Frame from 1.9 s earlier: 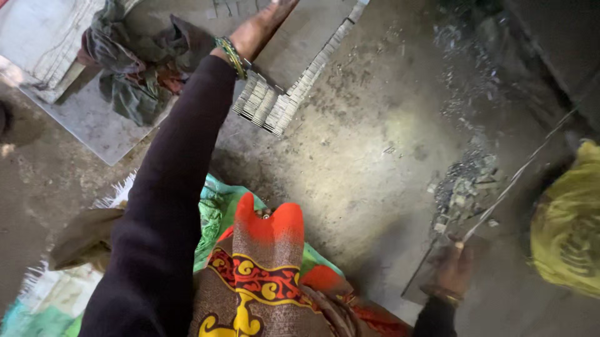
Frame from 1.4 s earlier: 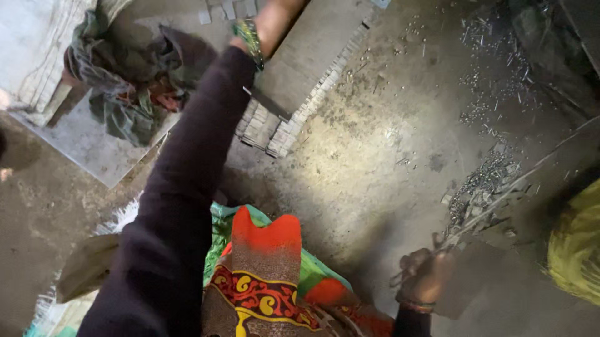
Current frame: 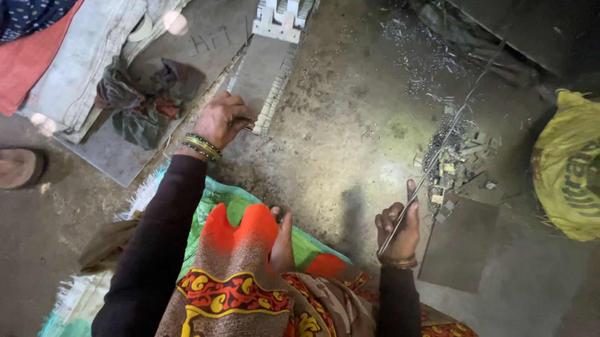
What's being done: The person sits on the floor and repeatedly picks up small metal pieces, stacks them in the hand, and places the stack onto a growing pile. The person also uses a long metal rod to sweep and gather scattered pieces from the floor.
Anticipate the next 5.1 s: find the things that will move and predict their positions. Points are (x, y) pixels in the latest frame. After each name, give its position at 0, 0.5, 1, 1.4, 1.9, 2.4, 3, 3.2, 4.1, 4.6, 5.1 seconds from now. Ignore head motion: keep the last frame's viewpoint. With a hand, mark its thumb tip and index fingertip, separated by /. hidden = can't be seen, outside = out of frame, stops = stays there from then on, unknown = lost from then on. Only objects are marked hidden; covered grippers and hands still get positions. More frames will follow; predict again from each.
long thin metal rod: (445, 140) (454, 161) (463, 99) (455, 83) (447, 89) (443, 94) hidden hidden (462, 26) (475, 20) (489, 14)
left hand: (246, 125)/(249, 119) (277, 135)/(288, 122) (303, 95)/(311, 84) (263, 59)/(246, 28) (264, 23)/(253, 2) (276, 27)/outside (320, 176)/(324, 155) (320, 188)/(321, 168) (326, 187)/(330, 165) stops
right hand: (417, 205)/(410, 183) (428, 240)/(422, 213) (417, 186)/(415, 170) (403, 187)/(402, 173) (402, 187)/(401, 173) (395, 191)/(404, 178) (526, 1)/outside outside (397, 128)/(408, 112) outside (443, 83)/(455, 73)

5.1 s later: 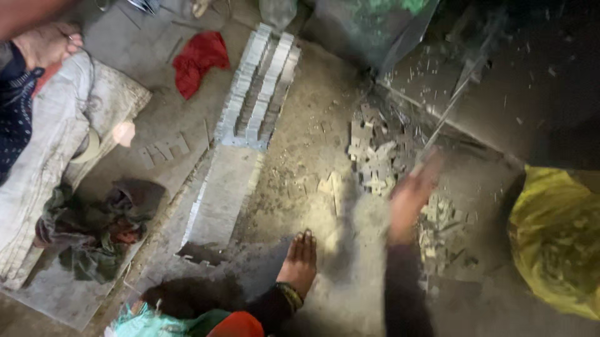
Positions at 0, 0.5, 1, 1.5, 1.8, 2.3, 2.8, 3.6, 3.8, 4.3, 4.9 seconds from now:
long thin metal rod: (452, 101) (450, 221) outside outside outside (519, 283) outside (454, 254) (450, 210) outside (503, 314)
left hand: (310, 266)/(310, 240) (306, 260)/(310, 235) (299, 238)/(302, 219) (298, 231)/(297, 212) (298, 242)/(296, 221) (297, 240)/(296, 219) (298, 231)/(296, 211) (303, 255)/(295, 228) (300, 240)/(295, 218) (297, 227)/(294, 207) (301, 230)/(295, 210)
right hand: (416, 167)/(427, 152) (454, 81)/(469, 60) (406, 278)/(415, 253) outside (497, 191)/(497, 176) (469, 220)/(474, 209) outside (450, 107)/(452, 94) (438, 189)/(443, 173) outside (436, 205)/(445, 182)

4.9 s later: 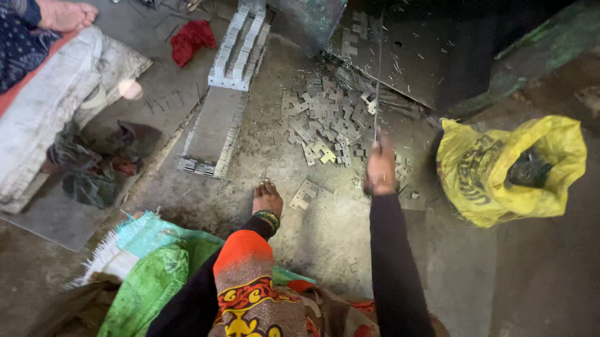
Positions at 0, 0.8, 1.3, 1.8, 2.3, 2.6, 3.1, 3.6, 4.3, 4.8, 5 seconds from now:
long thin metal rod: (379, 80) (418, 118) (390, 233) (429, 163) (391, 165) stops
stack of metal hinge plates: hidden hidden hidden hidden hidden hidden hidden (260, 222) (288, 243) (270, 242) (275, 241)
notched metal hinge plate: (304, 195) (304, 195) (304, 195) (304, 195) (303, 197) (266, 224) (253, 220) hidden hidden hidden hidden
notched metal hinge plate: hidden hidden hidden (277, 170) (277, 170) (277, 170) (278, 175) (256, 200) hidden hidden hidden
notched metal hinge plate: hidden hidden hidden hidden hidden hidden hidden hidden (305, 185) (310, 189) (297, 212)
left hand: (275, 190)/(270, 174) (272, 187)/(269, 172) (268, 214)/(266, 184) (308, 244)/(310, 236) (273, 228)/(287, 230) (263, 224)/(275, 219) (263, 219)/(275, 216) (238, 208)/(259, 206) (291, 233)/(302, 236) (271, 225)/(284, 229) (265, 222)/(286, 227)
right hand: (376, 143)/(380, 127) (386, 160)/(392, 148) (384, 333)/(383, 327) (423, 200)/(428, 208) (316, 213)/(308, 200) (284, 203)/(284, 196) (299, 179)/(280, 172) (279, 194)/(276, 191) (311, 211)/(302, 194) (304, 197)/(316, 187) (306, 216)/(308, 204)

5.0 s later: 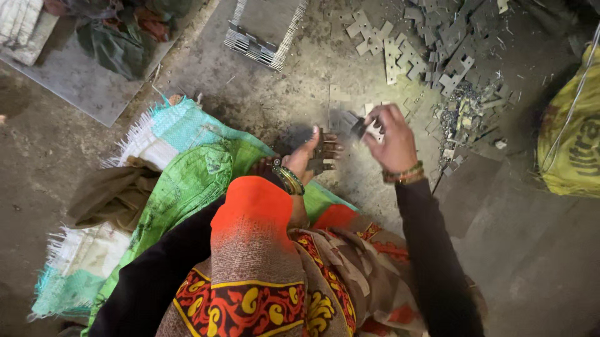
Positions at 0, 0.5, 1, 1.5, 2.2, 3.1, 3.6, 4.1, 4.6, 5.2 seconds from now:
stack of metal hinge plates: (322, 153) (320, 152) (322, 156) (322, 155) (324, 151) (319, 145) (326, 152) (310, 148) (310, 146) (320, 157)
notched metal hinge plate: hidden (396, 133) (363, 157) hidden hidden hidden hidden hidden hidden hidden
notched metal hinge plate: (338, 103) (338, 103) (338, 103) (338, 103) (360, 106) hidden hidden hidden hidden hidden
notched metal hinge plate: hidden hidden hidden hidden hidden (348, 114) (331, 153) hidden hidden hidden
notched metal hinge plate: hidden hidden hidden hidden hidden hidden (360, 45) (344, 61) hidden hidden
left hand: (315, 129)/(337, 140) (329, 149)/(337, 145) (328, 138)/(340, 149) (330, 142)/(341, 148) (328, 143)/(338, 143) (321, 136)/(333, 136) (323, 173)/(331, 159) (312, 129)/(327, 135) (314, 122)/(324, 131) (327, 141)/(338, 149)
right hand: (363, 132)/(371, 118) (390, 138)/(400, 128) (376, 146)/(375, 140) (392, 131)/(398, 128) (365, 111)/(375, 104) (350, 101)/(345, 93) (362, 53)/(367, 33) (343, 78)/(351, 60) (365, 88)/(384, 54) (385, 136)/(399, 121)

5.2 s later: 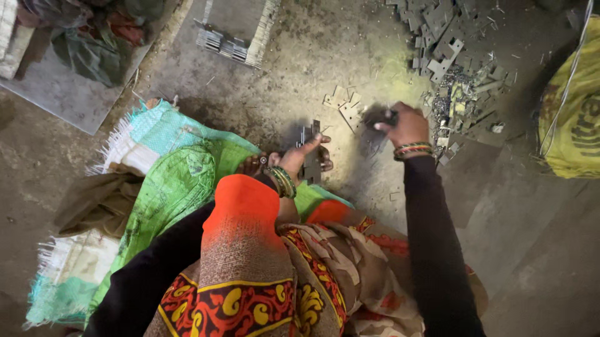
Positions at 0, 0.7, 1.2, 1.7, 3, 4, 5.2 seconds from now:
stack of metal hinge plates: (310, 153) (306, 148) (301, 149) (306, 160) (306, 156) (306, 166) (313, 150)
notched metal hinge plate: (352, 113) (353, 125) hidden hidden hidden hidden hidden
left hand: (316, 136)/(329, 144) (303, 131)/(310, 138) (306, 133)/(319, 137) (308, 150)/(310, 154) (310, 135)/(319, 141) (306, 154)/(316, 159) (305, 127)/(325, 134)
right hand: (376, 128)/(391, 111) (346, 138)/(357, 138) (345, 116)/(362, 108) (426, 75)/(431, 70) (404, 64)/(402, 54) (464, 55)/(469, 56) (373, 142)/(383, 134)

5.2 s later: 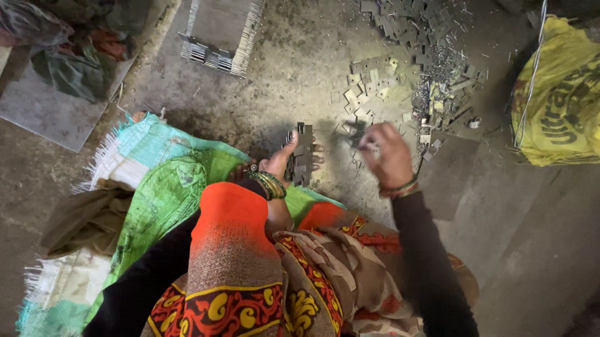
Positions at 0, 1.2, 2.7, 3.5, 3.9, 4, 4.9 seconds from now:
notched metal hinge plate: hidden hidden hidden (372, 147) (366, 154) (343, 156) hidden
left hand: (291, 132)/(311, 138) (307, 142)/(317, 143) (295, 138)/(298, 145) (297, 136)/(310, 148) (298, 134)/(311, 145) (294, 133)/(311, 145) (301, 140)/(299, 153)
right hand: (358, 143)/(367, 135) (365, 141)/(375, 131) (348, 145)/(353, 136) (365, 161)/(378, 141) (364, 153)/(372, 145) (358, 145)/(361, 134) (351, 141)/(361, 123)

